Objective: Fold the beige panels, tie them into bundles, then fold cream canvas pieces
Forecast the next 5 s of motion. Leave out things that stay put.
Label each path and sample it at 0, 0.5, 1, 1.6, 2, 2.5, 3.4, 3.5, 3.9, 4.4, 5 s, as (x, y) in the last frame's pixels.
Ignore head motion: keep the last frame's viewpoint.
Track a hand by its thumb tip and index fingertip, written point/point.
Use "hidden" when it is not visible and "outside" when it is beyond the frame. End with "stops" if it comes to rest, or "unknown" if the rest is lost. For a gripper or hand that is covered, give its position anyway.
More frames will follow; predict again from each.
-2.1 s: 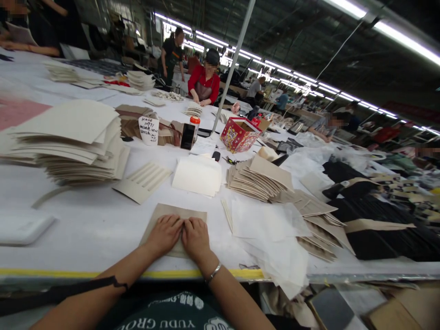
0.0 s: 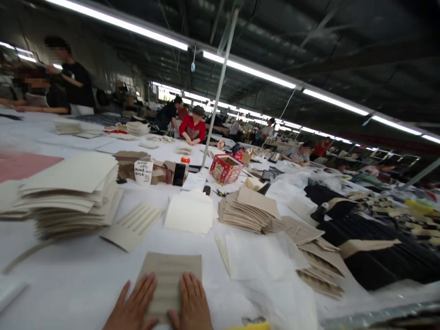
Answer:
beige ribbed panel: (169, 285) (170, 275) (175, 281) (165, 285) (154, 289) (156, 291) stops
cream creasing stick: (223, 255) (223, 255) (222, 240) (213, 241) (222, 276) (182, 244) (189, 277) (185, 248) (181, 288) (187, 253) (196, 290)
left hand: (153, 311)/(159, 282) (161, 272)/(168, 260) (171, 271)/(173, 256) (188, 306)/(200, 278) (156, 321)/(173, 310) (158, 307)/(157, 269) (160, 305)/(159, 267) (161, 306)/(160, 267) (162, 306)/(161, 267) (162, 306)/(162, 267) (149, 319)/(150, 275)
right hand: (170, 305)/(179, 275) (172, 272)/(171, 259) (224, 258)/(220, 250) (212, 250)/(209, 245) (217, 269)/(215, 274) (178, 245)/(176, 251) (184, 281)/(182, 292) (180, 250)/(177, 258) (176, 286)/(175, 296) (183, 251)/(181, 256) (190, 285)/(186, 296)

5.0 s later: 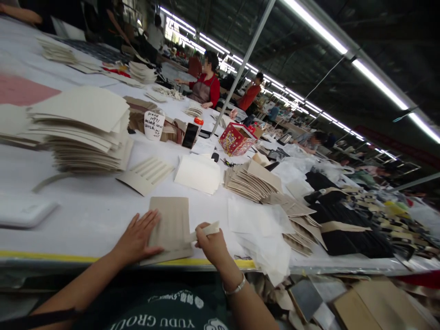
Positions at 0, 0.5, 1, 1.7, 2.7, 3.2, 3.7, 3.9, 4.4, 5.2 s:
beige ribbed panel: (169, 229) (166, 229) (170, 227) (171, 226) (172, 227) (173, 225) (173, 226) (172, 228) (171, 229) (183, 230)
cream creasing stick: (204, 232) (191, 231) (183, 210) (185, 221) (181, 215) (183, 232) (175, 217) (172, 211) (175, 225) (224, 238)
left hand: (162, 246)/(160, 217) (158, 250)/(158, 222) (161, 247)/(160, 220) (165, 249)/(164, 220) (166, 252)/(166, 221) (165, 253)/(162, 217) (160, 257)/(162, 218) (153, 255)/(163, 215) (151, 233)/(161, 209) (168, 247)/(166, 243)
right hand: (199, 228)/(195, 235) (186, 231)/(184, 240) (179, 206)/(178, 211) (180, 218)/(177, 224) (176, 215)/(173, 221) (177, 232)/(175, 242) unknown

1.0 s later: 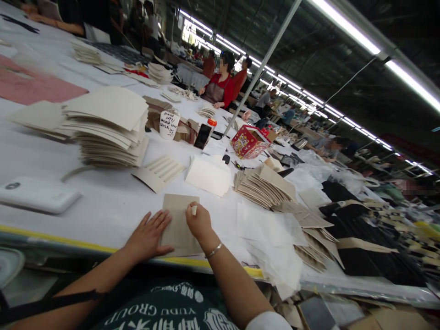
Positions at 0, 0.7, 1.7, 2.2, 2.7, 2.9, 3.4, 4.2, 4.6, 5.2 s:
beige ribbed panel: (179, 225) (181, 225) (182, 226) (183, 223) (182, 225) (182, 227) (181, 227) (192, 230) (195, 225) (191, 229)
cream creasing stick: (193, 210) (195, 222) (191, 214) (193, 232) (186, 216) (183, 210) (186, 224) (232, 242) (229, 227) (203, 194)
left hand: (171, 245)/(171, 218) (174, 247)/(174, 218) (175, 250)/(176, 219) (174, 251)/(172, 215) (169, 254)/(173, 216) (163, 251)/(173, 214) (162, 230)/(172, 207) (178, 245)/(175, 241) (183, 241)/(183, 236) (168, 225)/(179, 218)
right hand: (190, 206)/(189, 210) (190, 218)/(187, 224) (187, 214)/(184, 220) (187, 232)/(184, 241) unknown

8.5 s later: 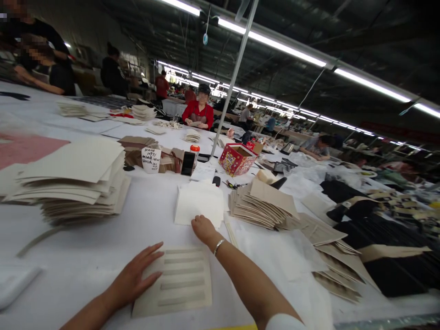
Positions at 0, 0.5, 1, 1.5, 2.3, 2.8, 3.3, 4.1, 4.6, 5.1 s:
beige panel with white back: (199, 205) (201, 200) (203, 212) (196, 227) (184, 251) (187, 312) outside (171, 281) (186, 267) (179, 276)
translucent white backing sheet: hidden hidden hidden hidden (244, 247) (278, 277) stops
left hand: (155, 273)/(162, 255) (179, 228)/(181, 222) (186, 223)/(186, 225) (179, 252)/(181, 236) (147, 255)/(148, 233) (182, 279)/(181, 246) outside (164, 320)/(165, 297) (174, 300)/(174, 279) (162, 283)/(158, 280)
right hand: (197, 226)/(194, 226) (200, 220)/(199, 222) (192, 232)/(189, 232) (181, 252)/(179, 254) (276, 252)/(272, 255) (221, 304)/(228, 261) outside/(201, 289) (213, 266)/(205, 284) (208, 290)/(203, 296) (208, 305)/(216, 314)

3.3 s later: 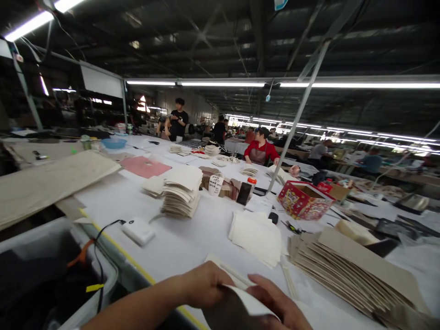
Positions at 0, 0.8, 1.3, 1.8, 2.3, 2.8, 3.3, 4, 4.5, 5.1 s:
beige panel with white back: (241, 310) (230, 270) (243, 265) (234, 277) stops
left hand: (234, 296)/(237, 299) (226, 286)/(225, 279) (235, 274)/(234, 267) (221, 273)/(217, 272) (221, 273)/(216, 274) (220, 272)/(215, 273) (219, 272)/(214, 272) (217, 276)/(214, 270) (210, 279)/(209, 274) (228, 303)/(240, 297)
right hand: (280, 308)/(257, 277) (267, 285)/(257, 299) (260, 297)/(255, 305) (259, 324)/outside (264, 329)/outside (264, 329)/outside outside outside outside (265, 329)/outside

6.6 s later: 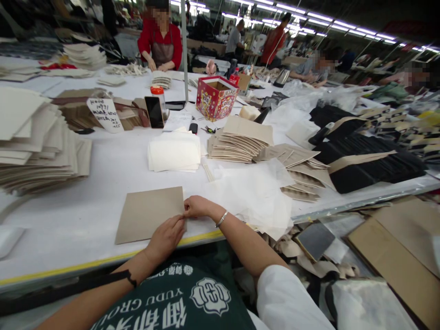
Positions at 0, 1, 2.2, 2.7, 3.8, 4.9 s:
beige panel with white back: (151, 214) (151, 214) (150, 216) (150, 214) (149, 212) (147, 203)
left hand: (184, 229)/(185, 226) (183, 226)/(182, 225) (133, 245)/(139, 235) (146, 247)/(153, 236) (151, 230)/(154, 229) (157, 216)/(161, 207)
right hand: (186, 214)/(187, 215) (187, 196)/(186, 199) (184, 228)/(177, 223) (167, 242)/(162, 235) (165, 229)/(162, 226) (161, 213)/(162, 208)

